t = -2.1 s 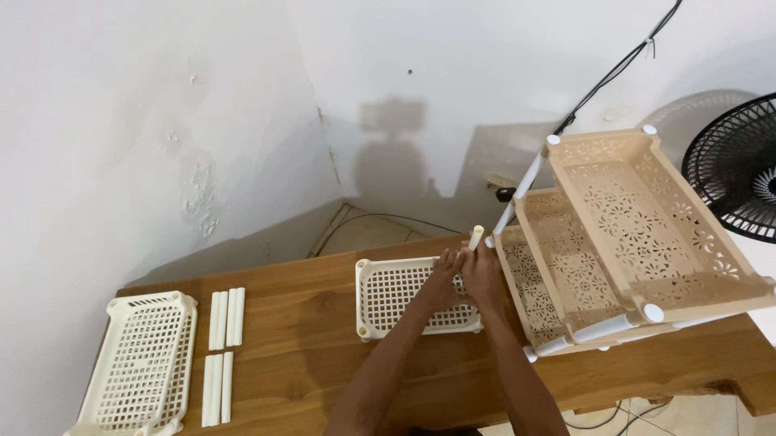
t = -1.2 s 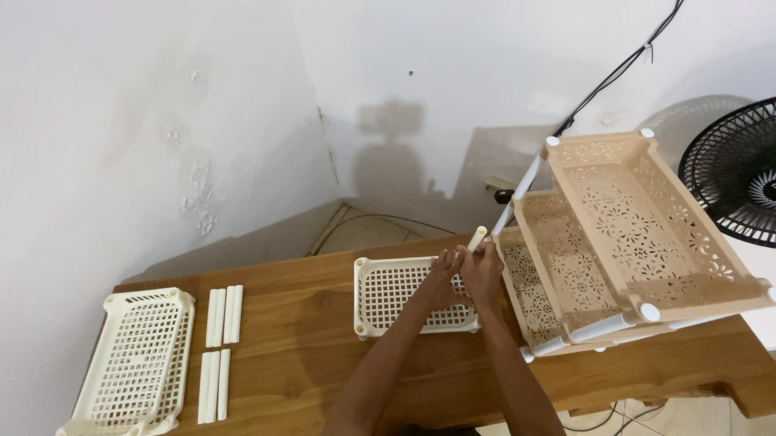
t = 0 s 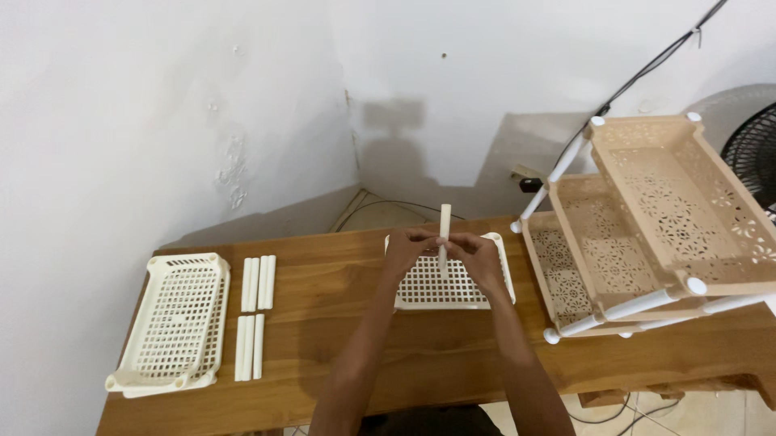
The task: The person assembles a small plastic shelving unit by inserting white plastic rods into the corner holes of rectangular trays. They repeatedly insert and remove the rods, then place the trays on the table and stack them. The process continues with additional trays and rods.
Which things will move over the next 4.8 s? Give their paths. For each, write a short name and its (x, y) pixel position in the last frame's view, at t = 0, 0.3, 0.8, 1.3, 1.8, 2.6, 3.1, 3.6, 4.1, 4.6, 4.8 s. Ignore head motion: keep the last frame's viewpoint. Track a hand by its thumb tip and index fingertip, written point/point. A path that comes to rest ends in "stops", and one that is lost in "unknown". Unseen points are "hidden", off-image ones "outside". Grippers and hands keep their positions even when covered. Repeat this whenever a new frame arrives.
white plastic rod: (444, 236) (389, 248) (311, 306) (279, 338) (271, 338) stops
cream lattice tray: (170, 322) (170, 322) (170, 322) (170, 322) (170, 322) (170, 322) (183, 305) (186, 305) (189, 307) stops
left hand: (440, 240)/(439, 237) (387, 250)/(388, 249) (315, 307)/(310, 304) (279, 335)/(275, 338) (261, 330)/(246, 318) (251, 319)/(243, 312) (162, 299)/(162, 295) (154, 312)/(159, 304) (161, 315)/(163, 309) stops
right hand: (445, 246)/(446, 239) (391, 257)/(394, 249) (314, 315)/(323, 304) (285, 342)/(296, 333) (276, 344)/(290, 337) (283, 323)/(292, 317) (223, 305)/(237, 294) (217, 316)/(233, 293) (221, 317)/(236, 293) stops

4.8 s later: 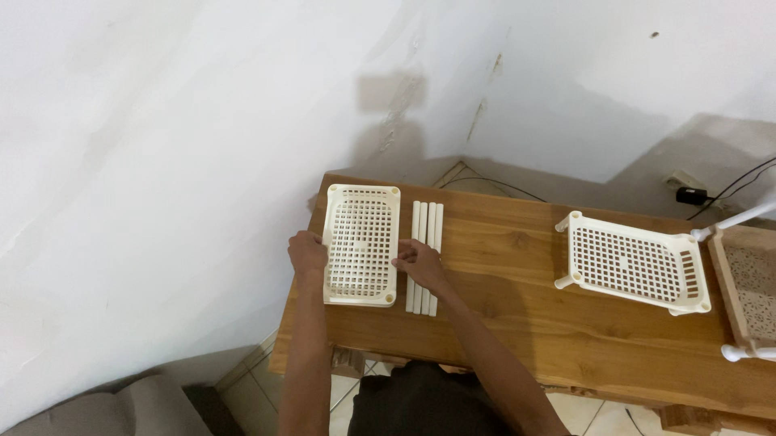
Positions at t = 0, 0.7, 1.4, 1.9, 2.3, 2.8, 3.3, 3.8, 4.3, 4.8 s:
cream lattice base tray: (633, 263) (633, 263) (633, 263) (633, 263) (638, 265) (627, 265) (637, 257) (646, 236) (616, 249) (591, 262)
short cream plastic foot: (674, 312) (674, 312) (674, 312) (674, 312) hidden hidden hidden hidden (672, 231) (647, 239)
short cream plastic foot: (561, 282) (561, 282) (561, 282) (561, 282) (563, 289) (555, 288) (556, 262) (558, 236) (559, 209) (538, 216)
short cream plastic foot: (561, 225) (561, 225) (561, 225) hidden hidden hidden hidden (591, 190) (553, 242) (533, 276)
left hand: (319, 246)/(320, 240) (334, 228)/(326, 226) (468, 219)/(464, 215) (545, 233)/(538, 232) (565, 244)/(552, 241) (561, 249)/(549, 241) (560, 237)/(553, 229) (553, 210)/(552, 223) (536, 240)/(530, 237) (516, 254)/(508, 253)
right hand: (393, 262)/(401, 243) (403, 254)/(407, 239) (501, 232)/(505, 220) (607, 254)/(610, 245) (693, 272)/(696, 266) (683, 279)/(680, 275) (695, 270)/(691, 268) (713, 258)/(689, 265) (675, 275)/(665, 268) (648, 277)/(645, 272)

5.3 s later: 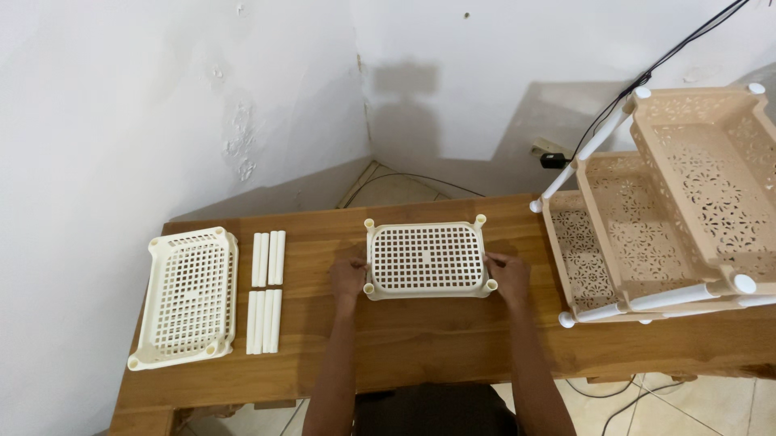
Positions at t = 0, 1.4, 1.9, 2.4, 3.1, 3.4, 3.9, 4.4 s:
left hand: (365, 265)/(363, 262) (366, 271)/(362, 268) (444, 231)/(439, 221) (477, 230)/(473, 223) (476, 223)/(472, 218) (477, 222)/(473, 218) (476, 222)/(473, 215) (477, 223)/(473, 211)
right hand: (486, 260)/(487, 257) (483, 262)/(484, 258) (487, 236)/(491, 225) (476, 231)/(477, 220) (477, 226)/(477, 217) stops

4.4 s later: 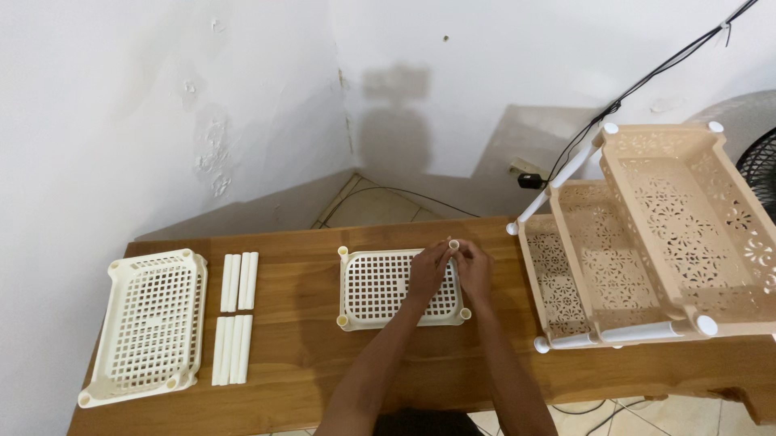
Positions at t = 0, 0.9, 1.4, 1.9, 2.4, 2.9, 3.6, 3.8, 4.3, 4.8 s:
short cream plastic foot: (453, 246) (454, 248) (458, 238) (442, 240) (302, 260) (264, 260) (265, 258) (258, 262) stops
left hand: (453, 251)/(450, 239) (453, 252)/(452, 238) (447, 250)/(448, 241) (434, 231)/(437, 228) (301, 258)/(299, 253) (268, 256)/(266, 251) (264, 252)/(263, 244) (258, 244)/(261, 239) (335, 258)/(331, 243) (342, 256)/(344, 245)
right hand: (454, 251)/(454, 243) (455, 252)/(455, 244) (455, 244)/(456, 235) (441, 248)/(442, 234) (310, 267)/(310, 254) (269, 264)/(266, 255) (272, 267)/(270, 251) (275, 268)/(277, 247) (334, 264)/(341, 241) (341, 263)/(342, 254)

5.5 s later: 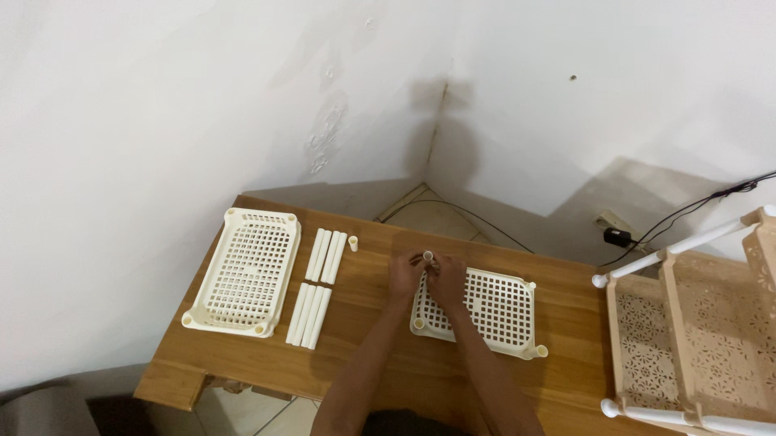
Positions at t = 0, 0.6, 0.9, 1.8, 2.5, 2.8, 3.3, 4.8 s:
short cream plastic foot: (428, 257) (428, 258) (426, 257) (427, 254) (387, 254) (365, 254) (357, 252) (354, 252)
left hand: (429, 259)/(429, 252) (427, 259)/(428, 250) (428, 258)/(426, 252) (424, 258)/(425, 250) (385, 257)/(385, 248) (365, 256)/(361, 248) (354, 254)/(353, 248) (407, 332)/(412, 321)
right hand: (430, 267)/(429, 255) (425, 264)/(433, 259) (429, 265)/(428, 253) (428, 259)/(431, 252) (387, 258)/(386, 249) (365, 261)/(367, 253) (365, 259)/(357, 248) (421, 355)/(407, 326)

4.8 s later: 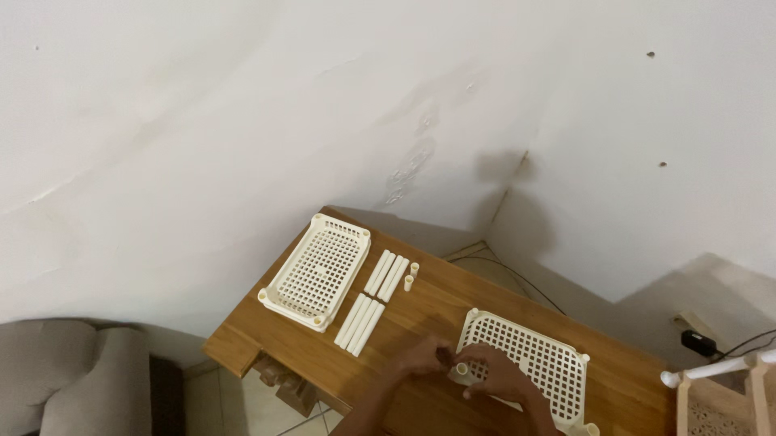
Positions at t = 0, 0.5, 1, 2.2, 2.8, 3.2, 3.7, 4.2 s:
short cream plastic foot: (461, 369) (456, 348) (455, 345) (452, 346) (447, 342) (426, 315) (403, 293) (407, 296)
left hand: (447, 371)/(453, 362) (457, 359)/(453, 345) (455, 356)/(452, 343) (449, 357)/(452, 340) (449, 353)/(444, 332) (424, 320)/(419, 311) (393, 299)/(399, 289) (396, 299)/(401, 291)
right hand: (462, 398)/(453, 365) (450, 365)/(452, 349) (450, 356)/(449, 347) (446, 357)/(455, 346) (450, 348)/(445, 337) (424, 322)/(425, 310) (400, 298)/(406, 287) (404, 304)/(411, 292)

